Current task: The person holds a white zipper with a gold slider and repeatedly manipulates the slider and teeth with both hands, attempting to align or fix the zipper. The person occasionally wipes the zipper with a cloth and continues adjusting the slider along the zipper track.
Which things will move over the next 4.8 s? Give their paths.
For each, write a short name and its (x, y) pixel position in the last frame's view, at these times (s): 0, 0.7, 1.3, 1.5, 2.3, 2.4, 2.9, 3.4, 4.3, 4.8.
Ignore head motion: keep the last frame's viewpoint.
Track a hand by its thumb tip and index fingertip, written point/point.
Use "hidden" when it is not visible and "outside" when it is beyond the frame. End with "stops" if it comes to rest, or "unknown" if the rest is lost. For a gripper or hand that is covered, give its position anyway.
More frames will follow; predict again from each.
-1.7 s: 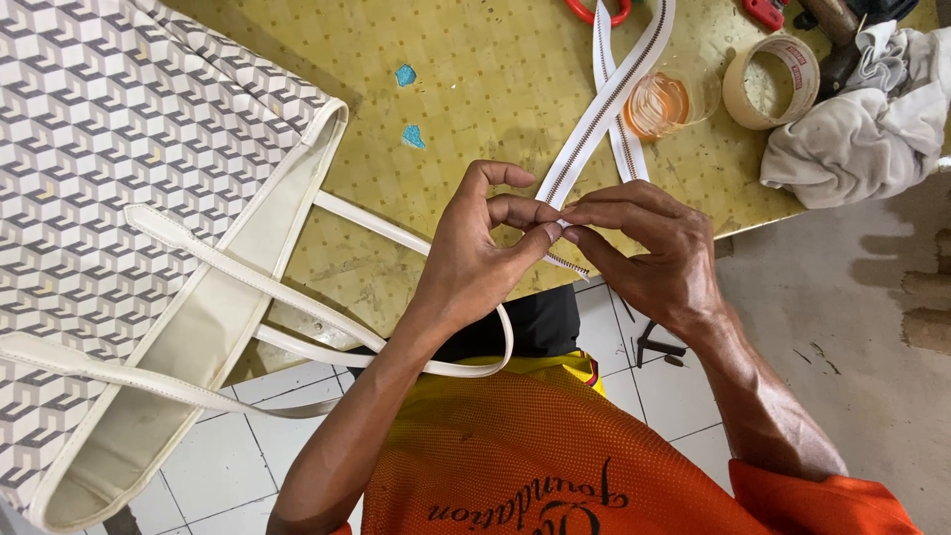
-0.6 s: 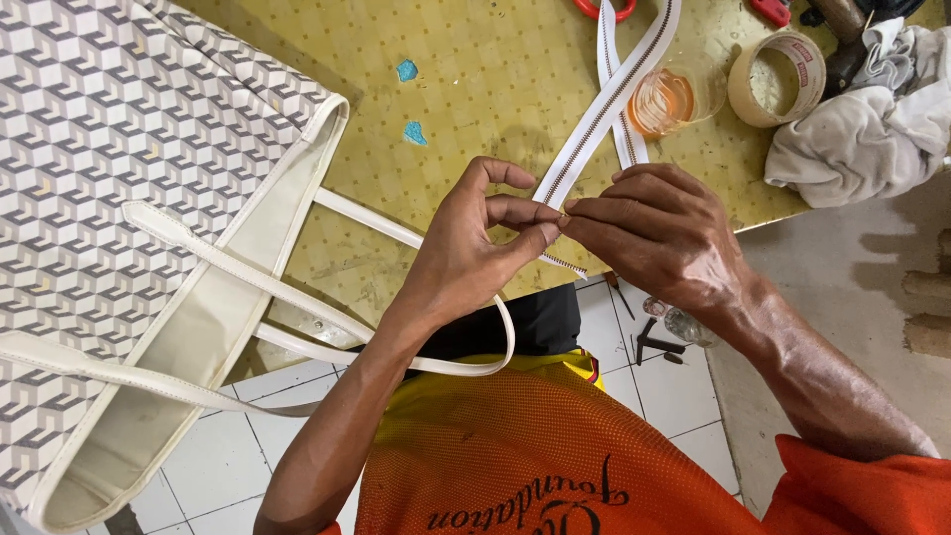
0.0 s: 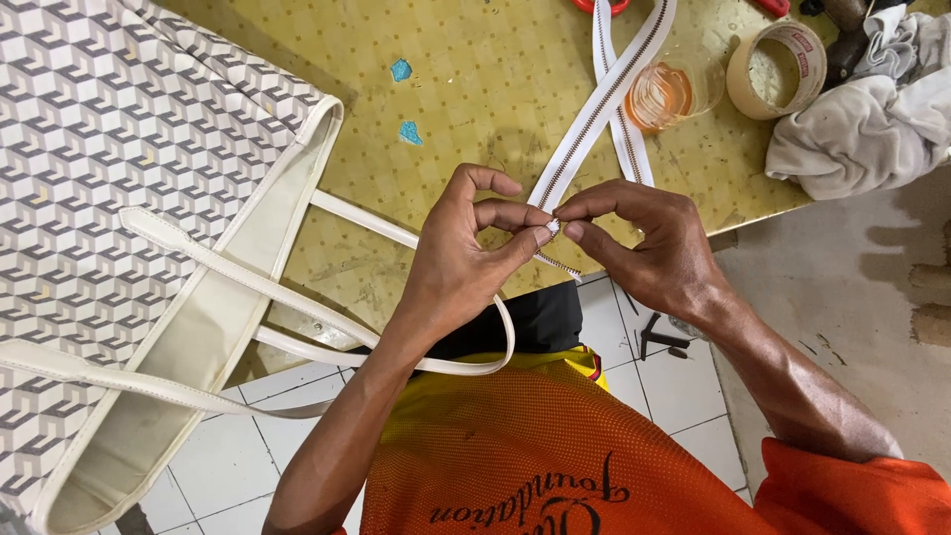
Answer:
left hand: (544, 233)/(517, 191) (546, 224)/(503, 195) (540, 224)/(498, 203) (538, 224)/(498, 202) (542, 228)/(510, 204) (540, 231)/(506, 205) (524, 222)/(471, 198) (514, 199)/(460, 189) (525, 178)/(472, 179) (527, 181)/(476, 184)
right hand: (572, 223)/(559, 216) (561, 231)/(554, 214) (555, 219)/(547, 204) (553, 218)/(544, 203) (561, 218)/(552, 202) (561, 217)/(550, 206) (555, 215)/(537, 209) (565, 199)/(539, 192) (574, 219)/(586, 195) (571, 218)/(581, 188)

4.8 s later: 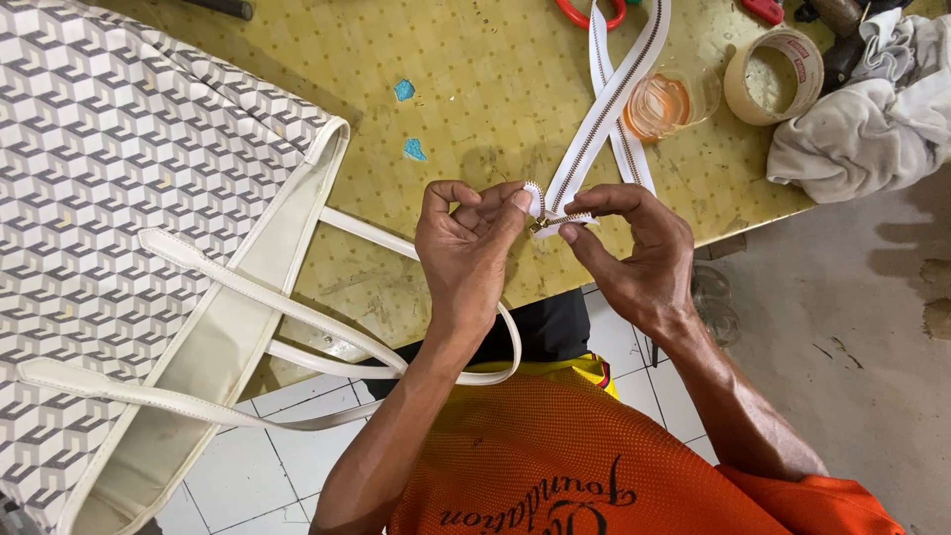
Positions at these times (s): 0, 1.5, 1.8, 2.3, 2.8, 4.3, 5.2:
white zipper with gold slider: (603, 110) (604, 111) (604, 110) (605, 109) (605, 110) (604, 111) (582, 141)
left hand: (526, 193)/(477, 198) (520, 197)/(479, 205) (538, 207)/(495, 210) (550, 217)/(506, 198) (560, 222)/(515, 202) (552, 222)/(515, 183) (525, 280)/(547, 272)
right hand: (571, 228)/(580, 198) (624, 211)/(601, 206) (563, 216)/(560, 192) (568, 209)/(563, 185) (570, 205)/(568, 193) (574, 214)/(567, 199) (586, 277)/(587, 269)

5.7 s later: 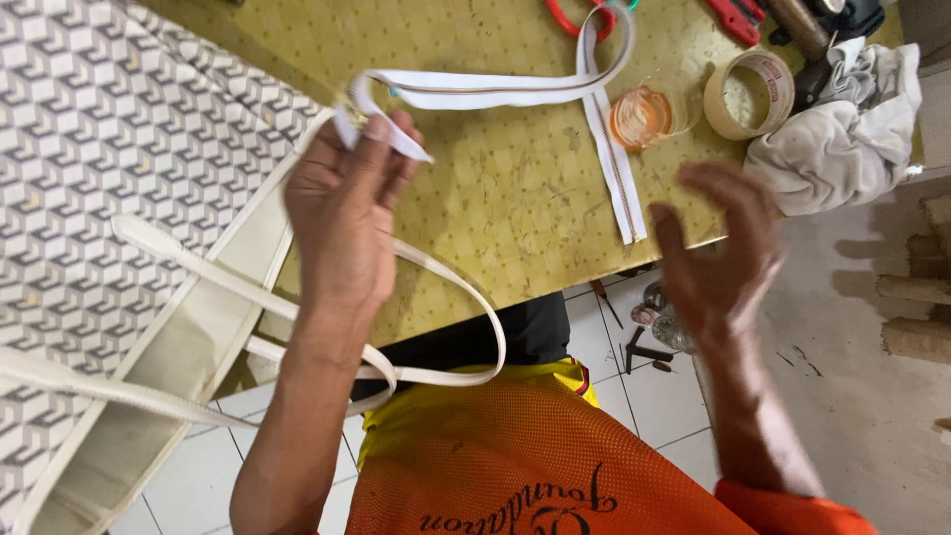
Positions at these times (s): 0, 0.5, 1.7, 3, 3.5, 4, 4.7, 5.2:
white zipper with gold slider: (528, 91) (515, 101) (502, 100) (480, 100) (477, 99) (473, 99) (481, 99) (489, 99)
left hand: (384, 131)/(378, 107) (477, 139)/(467, 129) (460, 142)/(452, 143) (454, 136)/(437, 146) (451, 146)/(447, 142) (450, 145)/(451, 148) (455, 157)/(459, 159) (449, 141)/(449, 142)
right hand: (657, 199)/(684, 177) (620, 151)/(659, 55) (643, 164)/(677, 101) (470, 161)/(462, 163) (474, 159)/(472, 159) (470, 177)/(465, 153) (474, 171)/(461, 172) (506, 174)/(489, 161)

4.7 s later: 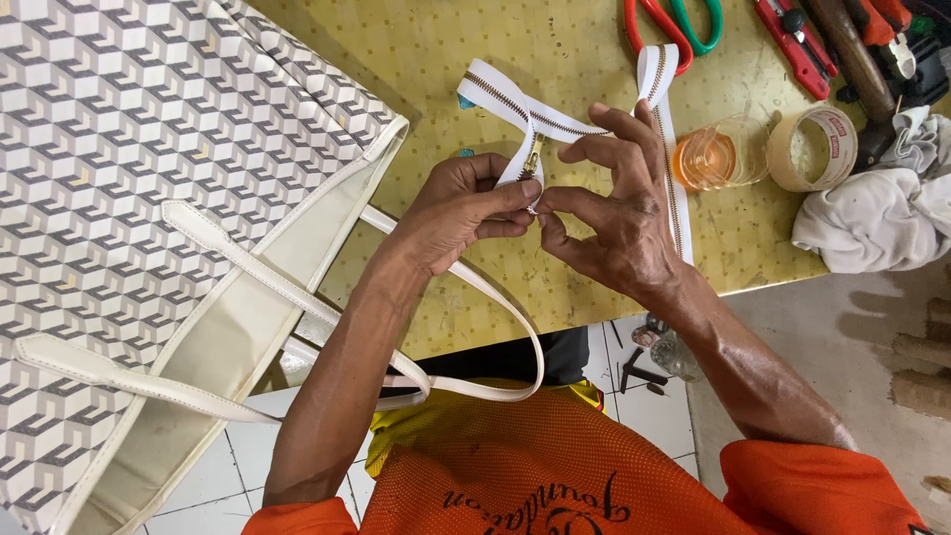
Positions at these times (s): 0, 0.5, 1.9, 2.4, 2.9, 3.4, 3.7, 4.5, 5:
white zipper with gold slider: (572, 132) (582, 134) (587, 132) (584, 131) (595, 128) (585, 140) (583, 147) (578, 143) (571, 141)
crumpled white cloth: (878, 214) (878, 214) (878, 214) (878, 214) (936, 196) (888, 222) (873, 234) (863, 236) (866, 244)
left hand: (537, 187)/(536, 187) (534, 171)/(529, 170) (534, 173)/(528, 174) (528, 173)/(520, 169) (533, 158)/(532, 167) (527, 159)/(523, 158) (525, 164)/(522, 157) (504, 152)/(503, 136) (495, 144)/(492, 129)
right hand: (550, 202)/(540, 203) (587, 211)/(578, 199) (578, 219)/(562, 185) (759, 252)/(768, 199) (867, 228)/(945, 203) (858, 251)/(888, 226) (861, 256)/(882, 238) (850, 263)/(881, 254) (897, 284)/(915, 268)

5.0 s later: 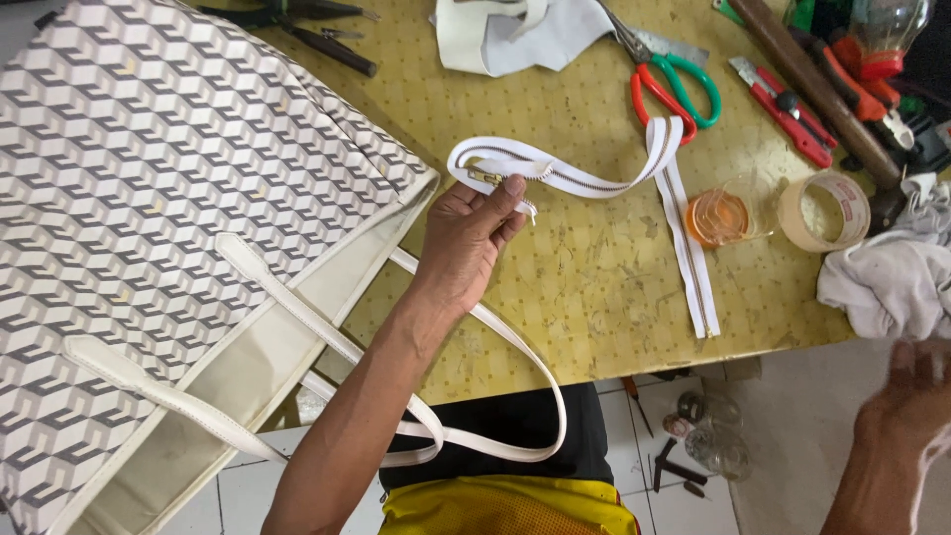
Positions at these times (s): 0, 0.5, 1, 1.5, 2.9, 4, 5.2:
white zipper with gold slider: (587, 184) (574, 181) (543, 158) (556, 163) (614, 180) (543, 177) (549, 173)
left hand: (518, 185)/(515, 174) (513, 178)/(503, 167) (534, 180)/(526, 165) (509, 173)/(489, 116) (513, 194)/(486, 151) (519, 192)/(498, 160) (519, 194)/(499, 167)
right hand: (944, 352)/outside (596, 218)/(595, 201) (536, 169)/(528, 168) (553, 176)/(548, 179) (516, 208)/(522, 197) (560, 174)/(552, 159) (545, 186)/(543, 185)

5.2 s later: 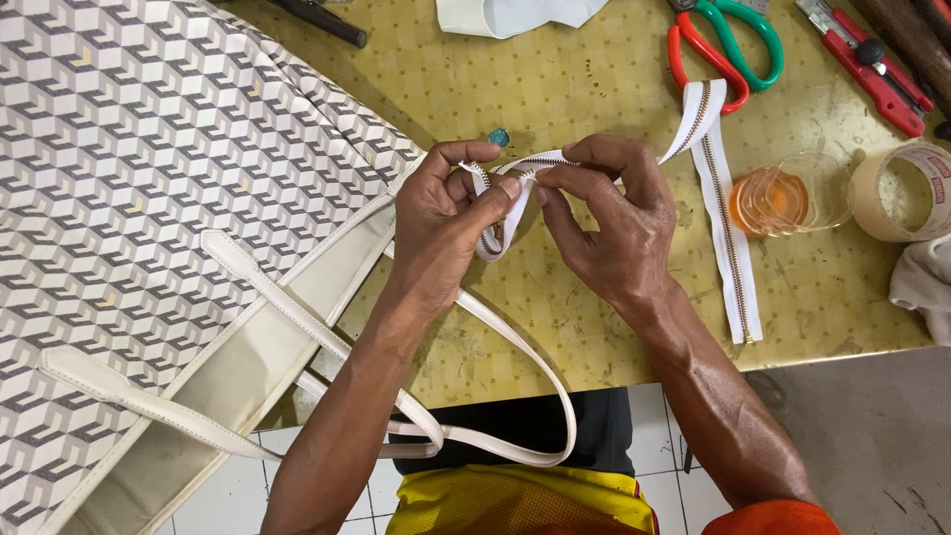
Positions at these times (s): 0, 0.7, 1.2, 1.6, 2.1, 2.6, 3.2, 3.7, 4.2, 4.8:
white zipper with gold slider: (553, 159) (562, 158) (551, 157) (592, 161) (578, 158) (563, 160) stops
left hand: (517, 185)/(495, 152) (517, 185)/(499, 158) (492, 166)/(477, 147) (505, 180)/(484, 163) (513, 195)/(510, 167) (520, 190)/(532, 171) (523, 202)/(518, 180) (525, 208)/(485, 174) (522, 208)/(475, 173) (522, 214)/(475, 173)
right hand: (548, 175)/(544, 175) (547, 179)/(542, 184) (528, 196)/(539, 177) (542, 195)/(539, 190) (548, 184)/(546, 178) (550, 178)/(547, 182) (553, 177)/(547, 185) (554, 174)/(539, 186) (547, 180)/(533, 185) (544, 186)/(536, 196)

